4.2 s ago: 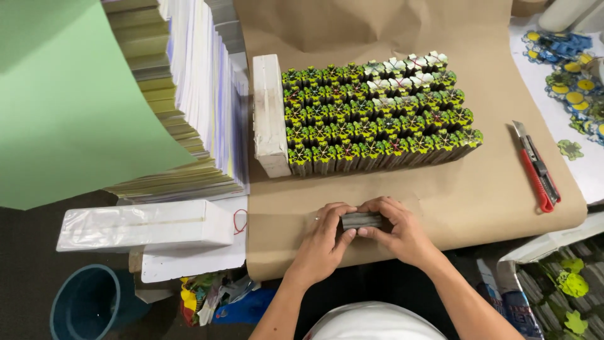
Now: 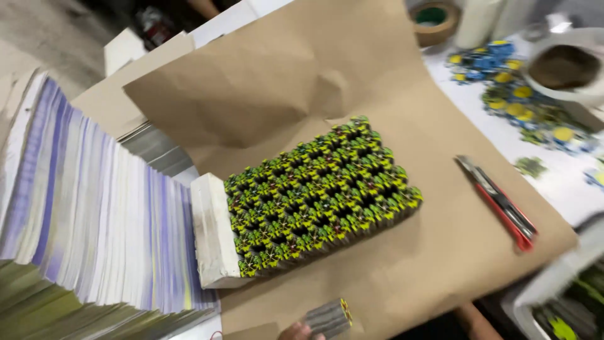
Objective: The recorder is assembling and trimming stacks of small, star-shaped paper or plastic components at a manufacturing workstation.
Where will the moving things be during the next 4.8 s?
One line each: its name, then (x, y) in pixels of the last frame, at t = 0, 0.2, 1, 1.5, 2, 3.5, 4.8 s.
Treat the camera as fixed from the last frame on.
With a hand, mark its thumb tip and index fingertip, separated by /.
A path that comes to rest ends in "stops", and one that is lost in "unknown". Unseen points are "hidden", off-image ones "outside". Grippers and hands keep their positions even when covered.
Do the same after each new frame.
right hand: (446, 273)/(437, 269) (467, 281)/(457, 278) (464, 326)/(467, 313) (491, 314)/(481, 306) (494, 328)/(492, 316) (484, 292)/(486, 273) unknown

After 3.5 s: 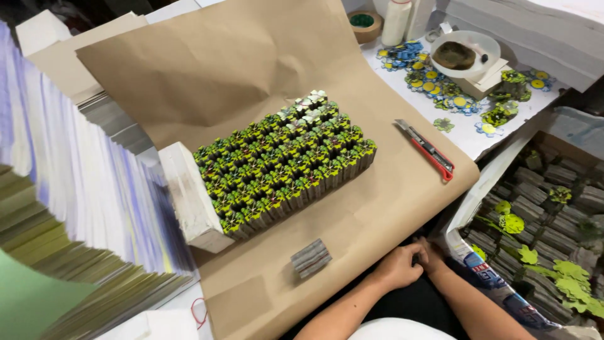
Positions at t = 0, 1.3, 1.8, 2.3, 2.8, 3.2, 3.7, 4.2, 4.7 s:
stack of green-yellow star-shaped cutouts with grey sides: (311, 259) (311, 259) (311, 259) (311, 259) (311, 259) (319, 247) (322, 241) (318, 240) (313, 236)
left hand: (418, 265)/(422, 260) (417, 257)/(421, 255) (414, 255)/(417, 252) (412, 290)/(416, 277) (333, 279)/(310, 246) (331, 267)/(311, 235) (332, 261)/(310, 234) (326, 259)/(305, 235) (323, 256)/(305, 235)

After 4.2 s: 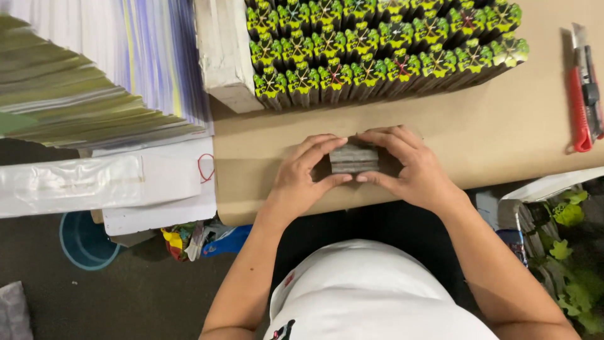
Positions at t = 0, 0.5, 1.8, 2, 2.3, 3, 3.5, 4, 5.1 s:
stack of green-yellow star-shaped cutouts with grey sides: (354, 160) (352, 152) (365, 150) (366, 150) (368, 153) (384, 169) (418, 164) (435, 158) (490, 166)
left hand: (350, 178)/(344, 140) (348, 173)/(344, 140) (357, 171)/(353, 140) (357, 171)/(355, 138) (359, 170)/(359, 140) (360, 176)/(369, 142) (397, 174)/(403, 134) (411, 154)/(425, 124) (459, 187)/(475, 147)
right hand: (361, 175)/(362, 138) (361, 170)/(362, 138) (372, 171)/(372, 137) (371, 170)/(371, 137) (371, 171)/(372, 137) (375, 199)/(383, 151) (400, 194)/(420, 143) (415, 183)/(444, 134) (462, 187)/(502, 141)

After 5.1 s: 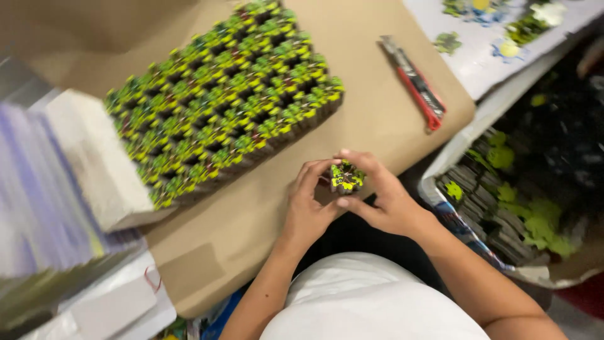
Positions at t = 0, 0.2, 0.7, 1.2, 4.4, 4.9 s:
stack of green-yellow star-shaped cutouts with grey sides: (346, 178) (359, 174) (368, 166) (370, 162) outside outside
left hand: (347, 196)/(336, 162) (360, 200)/(345, 158) (358, 193)/(348, 153) (357, 191)/(351, 155) unknown
right hand: (342, 201)/(343, 153) (353, 191)/(359, 150) (364, 169)/(366, 140) (368, 163)/(365, 138) (277, 17)/outside (287, 26)/outside

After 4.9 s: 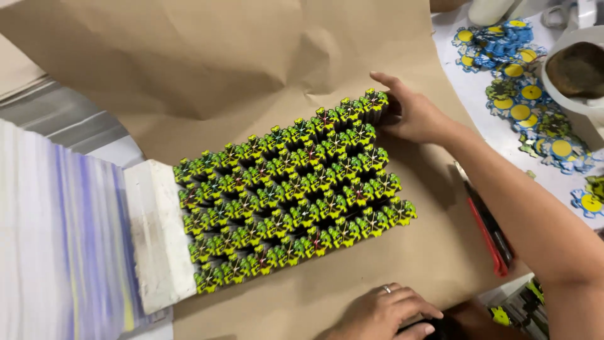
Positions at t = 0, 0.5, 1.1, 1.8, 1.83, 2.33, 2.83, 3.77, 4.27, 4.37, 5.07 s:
stack of green-yellow star-shaped cutouts with grey sides: (376, 104) (375, 102) (376, 98) (399, 91) (401, 91) (407, 91) (395, 92) (460, 135) (460, 135) (460, 135) hidden
left hand: (430, 335)/(431, 320) (357, 72)/(353, 72) (356, 94)/(347, 96) (364, 91)/(368, 75) (364, 90)/(369, 76) (370, 92)/(381, 71) (364, 90)/(372, 67) (370, 99)/(395, 60) unknown
right hand: (381, 128)/(373, 76) (384, 118)/(382, 81) (380, 118)/(378, 91) (382, 124)/(380, 86) (383, 124)/(382, 85) (382, 126)/(383, 86) (384, 116)/(381, 87) (440, 135)/(450, 91) outside (593, 335)/(598, 318) (539, 307)/(538, 290)

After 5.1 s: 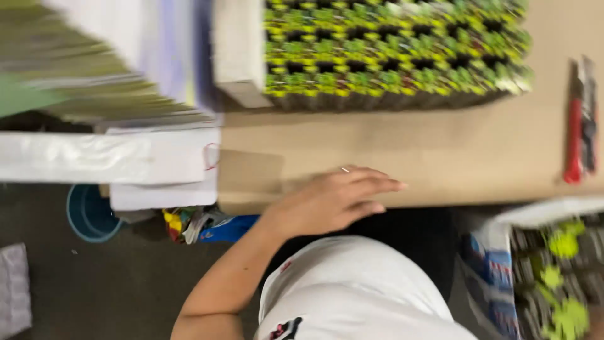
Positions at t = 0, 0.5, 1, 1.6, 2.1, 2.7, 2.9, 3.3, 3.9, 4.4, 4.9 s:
stack of green-yellow star-shaped cutouts with grey sides: hidden (345, 188) (353, 185) (349, 188) (353, 185) (359, 176) (361, 180) (362, 182) (363, 185) (366, 179) (363, 180)
left hand: (384, 210)/(405, 184) (343, 213)/(341, 172) (340, 209)/(337, 167) (339, 209)/(333, 166) (341, 206)/(336, 167) (348, 202)/(343, 164) (349, 203)/(343, 164) (356, 204)/(353, 166) (358, 205)/(357, 163) (360, 200)/(356, 159) (359, 195)/(359, 167)
right hand: (562, 267)/(568, 254) (351, 210)/(357, 169) (364, 212)/(372, 170) (359, 205)/(366, 163) (369, 204)/(373, 165) (373, 200)/(377, 164) (373, 202)/(378, 166) (374, 203)/(380, 179) (374, 202)/(382, 176) (373, 200)/(385, 167) (369, 194)/(375, 164)

